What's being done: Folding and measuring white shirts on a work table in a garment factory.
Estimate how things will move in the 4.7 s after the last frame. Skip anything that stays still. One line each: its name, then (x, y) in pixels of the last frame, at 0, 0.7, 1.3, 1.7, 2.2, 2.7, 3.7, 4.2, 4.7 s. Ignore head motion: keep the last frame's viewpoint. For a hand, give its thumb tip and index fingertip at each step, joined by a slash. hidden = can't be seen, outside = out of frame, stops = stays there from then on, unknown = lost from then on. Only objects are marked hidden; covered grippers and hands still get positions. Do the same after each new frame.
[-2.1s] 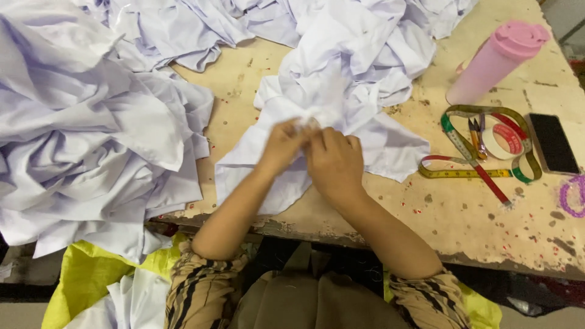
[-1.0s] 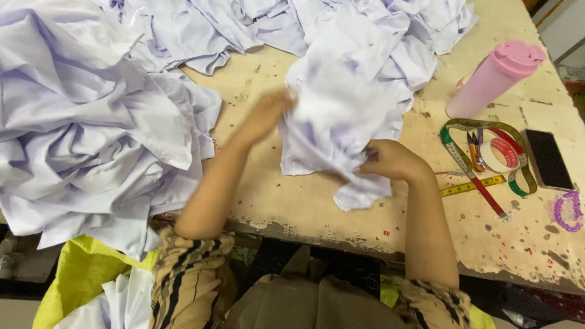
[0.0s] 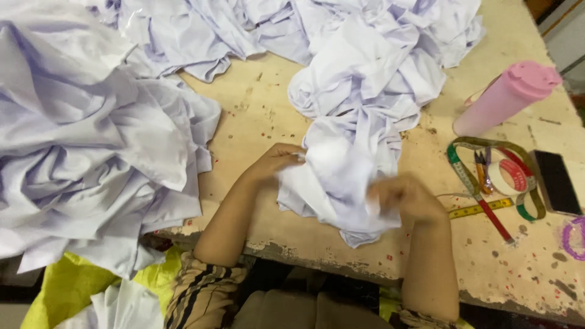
white shirt: (343, 175) (351, 180) (346, 174) (346, 175) (355, 177) (353, 186) (363, 193) (382, 128) (430, 154)
left hand: (302, 158)/(311, 153) (314, 159)/(315, 157) (311, 154)/(315, 146) (310, 153)/(311, 144) (324, 194)/(323, 195) (353, 266)/(356, 264) (343, 179)/(342, 170) (357, 140)/(342, 135) (258, 139)/(263, 130)
right hand: (383, 205)/(380, 199) (388, 187)/(397, 160) (389, 188)/(391, 179) (386, 175)/(397, 162) (367, 179)/(369, 140) (393, 199)/(389, 192) (356, 180)/(343, 160) (400, 43)/(420, 49) unknown

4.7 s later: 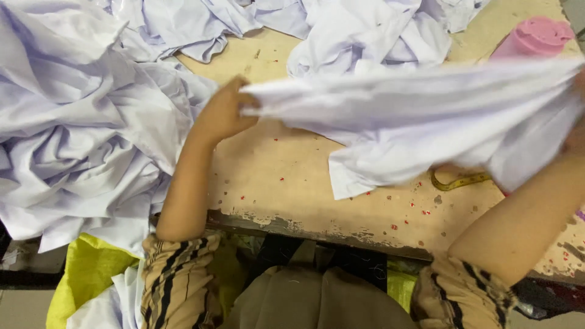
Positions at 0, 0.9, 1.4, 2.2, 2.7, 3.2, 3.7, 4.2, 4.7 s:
white shirt: (430, 123) (401, 143) (400, 145) (394, 140) (355, 100) (331, 180) (363, 116) (346, 128) (358, 98)
left hand: (254, 115)/(259, 106) (254, 99)/(256, 101) (250, 105)/(250, 101) (249, 128)/(254, 128) (257, 136)/(250, 133) (301, 133)/(300, 122) (252, 38)/outside (257, 147)/(248, 135) (240, 75)/(211, 39)

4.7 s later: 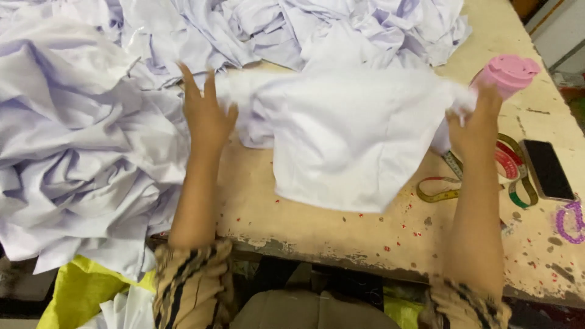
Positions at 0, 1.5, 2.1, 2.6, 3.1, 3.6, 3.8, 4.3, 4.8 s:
white shirt: (343, 128) (353, 167) (371, 172) (375, 175) (375, 174) (376, 172) (378, 175) (351, 176) (321, 195)
left hand: (237, 106)/(211, 76) (294, 219)/(290, 195) (250, 165)/(248, 164) (240, 159)/(238, 156) (274, 164)/(274, 158) (266, 156)/(268, 161) (268, 153)/(269, 159) (212, 129)/(201, 131) (274, 165)/(265, 145)
right hand: (452, 114)/(480, 88) (399, 176)/(401, 160) (303, 215)/(300, 190) (317, 142)/(318, 140) (311, 143)/(310, 129) (276, 148)/(271, 151) (286, 147)/(283, 140) (321, 147)/(321, 131) (373, 197)/(373, 182)

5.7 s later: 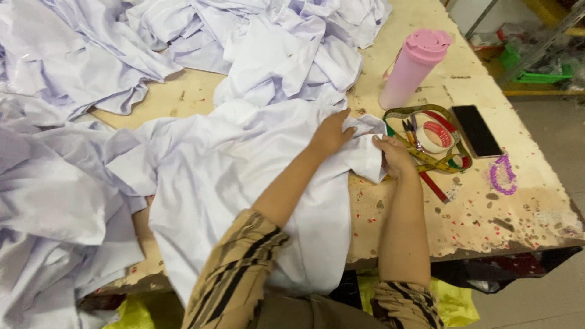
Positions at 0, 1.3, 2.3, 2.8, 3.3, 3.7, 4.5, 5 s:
white shirt: (256, 183) (270, 183) (305, 192) (302, 190) (309, 195) (314, 201) stops
left hand: (352, 127)/(349, 109) (161, 143)/(155, 135) (242, 180)/(217, 175) (231, 164)/(208, 139) (246, 174)/(245, 173) (248, 144)/(253, 144) (262, 172)/(263, 160) (273, 192)/(265, 166)
right hand: (370, 136)/(369, 135) (334, 127)/(333, 109) (329, 149)/(328, 128) (339, 132)/(332, 127) (282, 174)/(281, 157) (274, 204)/(272, 200) (280, 172)/(278, 171) (281, 167)/(279, 164)

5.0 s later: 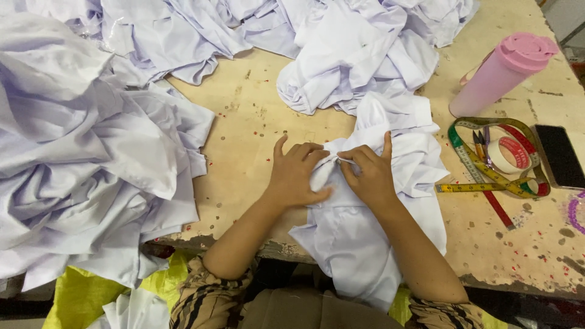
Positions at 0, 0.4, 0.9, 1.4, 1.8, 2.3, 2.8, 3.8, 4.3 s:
white shirt: (370, 201) (371, 201) (365, 194) (359, 191) (353, 192) (351, 190) (354, 191) (304, 218) (308, 200)
left hand: (328, 183)/(325, 156) (301, 154)/(307, 147) (298, 149)/(306, 147) (268, 128)/(277, 129) (272, 131)/(280, 132) (267, 127)/(275, 128) (265, 127)/(274, 130) (258, 143)/(265, 138) (240, 123)/(247, 118)
right hand: (341, 159)/(340, 156) (345, 161)/(347, 157) (389, 141)/(365, 123) (370, 175)/(371, 141) (370, 129)/(370, 117) (350, 161)/(354, 154) (372, 142)/(370, 121) (338, 135)/(339, 103) (358, 185)/(349, 170)

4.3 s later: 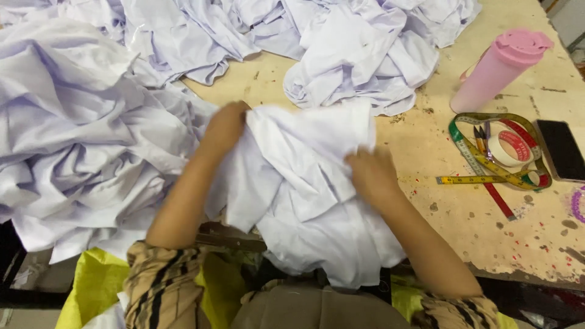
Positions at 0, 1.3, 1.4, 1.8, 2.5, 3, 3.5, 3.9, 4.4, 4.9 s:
white shirt: (306, 187) (314, 189) (317, 192) (315, 193) (318, 192) (317, 187) (300, 190) (316, 192) (321, 190) (322, 185)
left hand: (244, 116)/(250, 111) (288, 125)/(292, 118) (286, 127)/(289, 121) (285, 127)/(288, 123) (289, 128)/(289, 124) (285, 127)/(286, 123) (282, 132)/(283, 127) (285, 127)/(285, 123) (285, 133)/(287, 128) (286, 126)/(284, 124)
right hand: (354, 174)/(346, 160) (395, 121)/(418, 98) (392, 131)/(407, 110) (367, 133)/(382, 115) (411, 157)/(414, 145) (386, 132)/(385, 130) (304, 228)/(311, 201) (391, 169)/(394, 170) (388, 146)/(392, 151) (388, 118)/(395, 122)

